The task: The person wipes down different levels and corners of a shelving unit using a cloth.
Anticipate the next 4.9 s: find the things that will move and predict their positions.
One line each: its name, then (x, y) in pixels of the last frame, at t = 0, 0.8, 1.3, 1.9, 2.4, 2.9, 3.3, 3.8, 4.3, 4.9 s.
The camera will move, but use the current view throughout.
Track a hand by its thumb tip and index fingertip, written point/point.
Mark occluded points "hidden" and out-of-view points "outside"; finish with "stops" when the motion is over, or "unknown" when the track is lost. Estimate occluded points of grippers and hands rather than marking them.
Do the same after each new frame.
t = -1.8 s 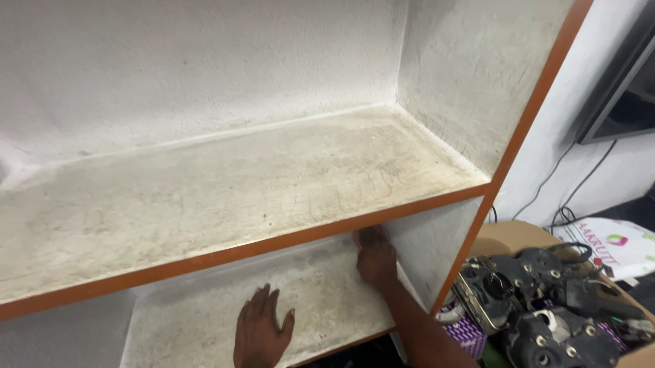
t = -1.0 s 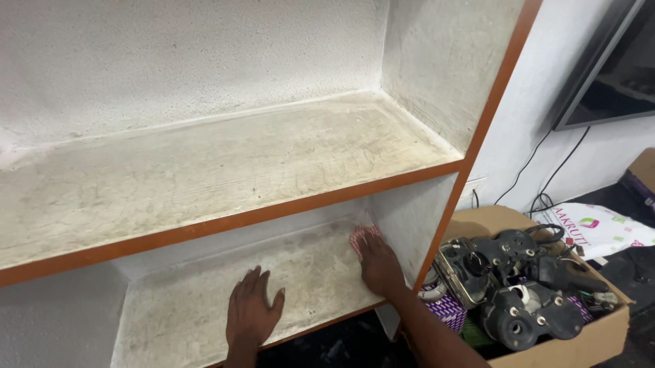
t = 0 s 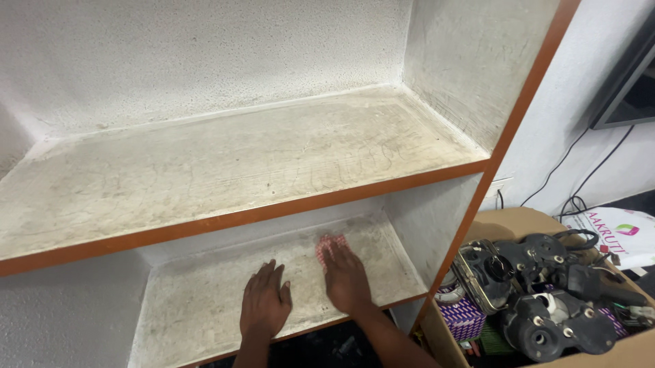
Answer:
red and white checkered cloth: (332, 249) (324, 265) (330, 257) (320, 234) (367, 221) (311, 259) (311, 259) (305, 254) (272, 248) (183, 266)
left hand: (285, 284)/(279, 265) (285, 284)/(279, 266) (285, 285)/(278, 266) (286, 284)/(279, 265) (287, 284)/(280, 264) (284, 284)/(277, 265) (283, 283)/(278, 267) (334, 263)/(320, 244) (287, 262)/(282, 241) (198, 279)/(191, 260)
right hand: (329, 270)/(326, 249) (332, 270)/(326, 253) (327, 271)/(330, 246) (325, 244)/(320, 225) (367, 234)/(371, 215) (339, 257)/(338, 243) (341, 254)/(350, 259) (339, 251)/(346, 260) stops

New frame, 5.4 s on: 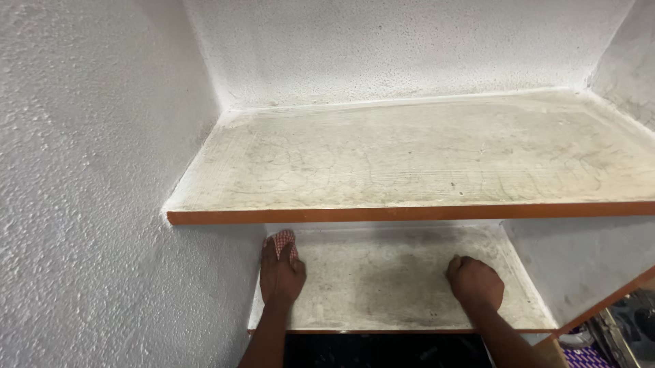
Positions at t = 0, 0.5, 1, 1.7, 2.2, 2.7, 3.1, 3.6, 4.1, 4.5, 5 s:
red and white checkered cloth: (283, 246) (345, 253) (295, 240) (408, 247) (378, 250) (321, 258) (361, 264) (361, 261) (308, 246) (280, 255) (268, 300)
left hand: (295, 260)/(288, 242) (361, 264)/(349, 248) (304, 247)/(288, 229) (429, 258)/(419, 236) (389, 263)/(384, 242) (338, 265)/(327, 248) (378, 280)/(368, 258) (377, 274)/(368, 253) (320, 257)/(311, 238) (291, 267)/(284, 248) (280, 318)/(266, 296)
right hand: (456, 257)/(460, 272) (457, 255)/(459, 272) (457, 260)/(460, 277) (455, 261)/(459, 276) (453, 260)/(458, 277) (452, 256)/(454, 270) (437, 260)/(445, 248) (407, 277)/(418, 252) stops

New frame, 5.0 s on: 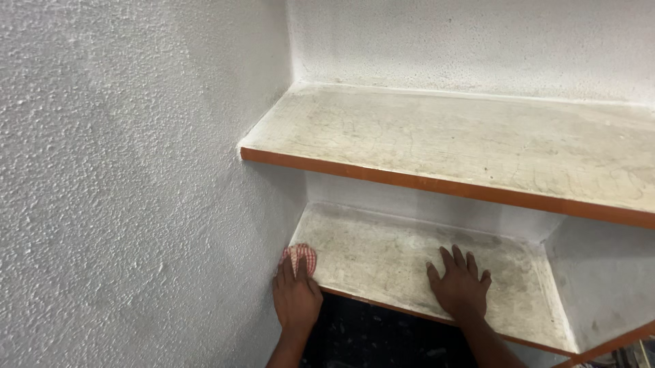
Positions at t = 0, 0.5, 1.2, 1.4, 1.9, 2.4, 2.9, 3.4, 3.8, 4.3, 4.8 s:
red and white checkered cloth: (300, 262) (311, 228) (372, 223) (384, 233) (321, 229) (367, 233) (395, 247) (395, 247) (397, 252) (365, 241) (373, 271)
left hand: (307, 279)/(299, 257) (314, 244)/(317, 223) (374, 242)/(382, 218) (390, 256)/(397, 234) (325, 241)/(328, 224) (383, 247)/(375, 227) (338, 254)/(329, 239) (332, 259)/(334, 237) (332, 261)/(334, 241) (329, 257)/(327, 236) (333, 253)/(330, 236)
right hand: (430, 268)/(445, 250) (429, 266)/(445, 248) (430, 267)/(446, 249) (430, 268)/(446, 250) (429, 268)/(445, 250) (428, 268)/(444, 251) (426, 268)/(441, 250) (427, 267)/(438, 254) (388, 276)/(395, 257) (353, 248)/(365, 225) (363, 290)/(361, 266)

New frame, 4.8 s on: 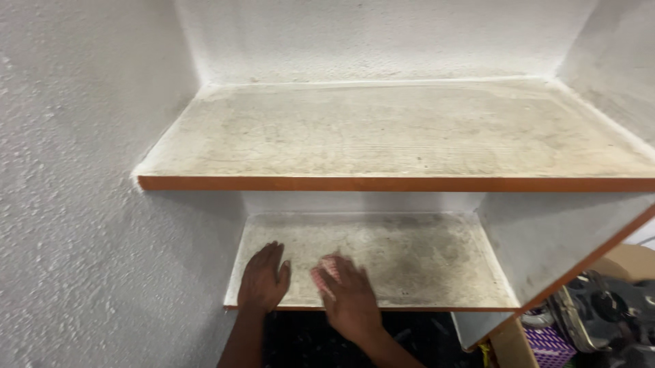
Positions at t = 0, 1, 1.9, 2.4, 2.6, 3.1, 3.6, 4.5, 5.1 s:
red and white checkered cloth: (330, 273) (336, 226) (371, 231) (324, 220) (301, 224) (299, 232) (301, 231) (254, 236) (247, 267)
left hand: (285, 262)/(279, 244) (288, 264)/(277, 244) (289, 265)/(279, 244) (289, 263)/(278, 242) (287, 263)/(277, 242) (286, 260)/(276, 242) (329, 246)/(311, 221) (269, 257)/(267, 242) (250, 313)/(253, 271)
right hand: (322, 295)/(316, 270) (328, 236)/(331, 215) (365, 239)/(366, 222) (319, 231)/(317, 214) (299, 235)/(295, 218) (358, 239)/(371, 224) (358, 237)/(377, 226) stops

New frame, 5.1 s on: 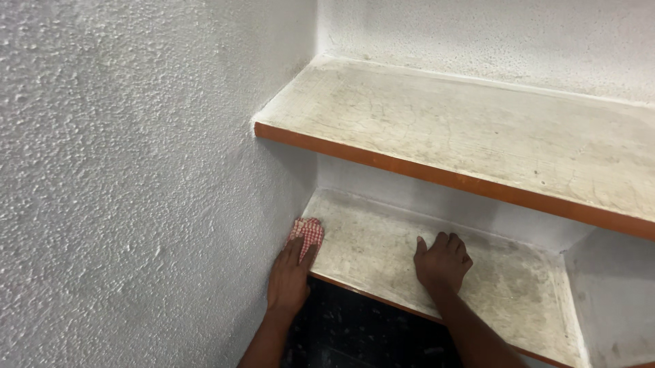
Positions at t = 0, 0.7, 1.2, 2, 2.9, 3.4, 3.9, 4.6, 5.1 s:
red and white checkered cloth: (306, 238) (338, 244) (342, 210) (377, 223) (376, 219) (453, 239) (414, 244) (421, 258) (449, 290)
left hand: (299, 280)/(312, 243) (348, 268)/(347, 250) (349, 232)/(353, 220) (338, 243)/(335, 226) (344, 245)/(347, 228) (343, 244)/(348, 227) (342, 244)/(347, 227) stops
right hand: (419, 243)/(442, 238) (418, 244)/(441, 239) (419, 244)/(443, 237) (415, 243)/(437, 238) (352, 228)/(366, 213) (437, 245)/(443, 224) (396, 255)/(402, 238) (407, 274)/(408, 249) (433, 303)/(438, 285)

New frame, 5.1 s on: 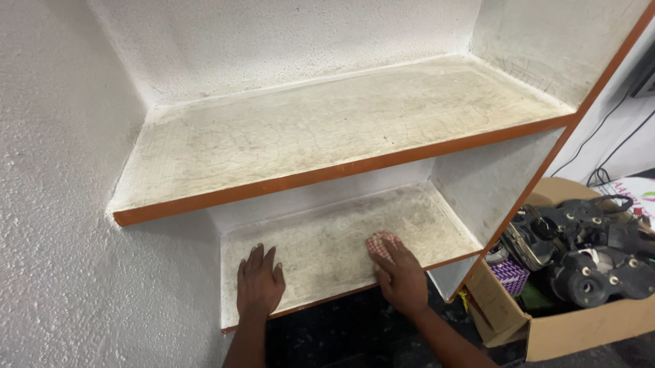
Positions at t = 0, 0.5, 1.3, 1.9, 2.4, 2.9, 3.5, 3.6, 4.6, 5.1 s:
red and white checkered cloth: (384, 248) (308, 284) (398, 249) (373, 225) (369, 204) (385, 205) (411, 232) (407, 223) (426, 192) (444, 222)
left hand: (278, 265)/(271, 248) (278, 267)/(272, 249) (280, 268)/(272, 248) (364, 254)/(345, 235) stops
right hand: (378, 266)/(374, 250) (313, 312)/(294, 299) (395, 271)/(385, 247) (370, 244)/(362, 229) (366, 219)/(359, 205) (382, 222)/(374, 206) (408, 250)/(401, 232) (402, 238)/(396, 221) (417, 203)/(416, 183) (438, 236)/(436, 214)

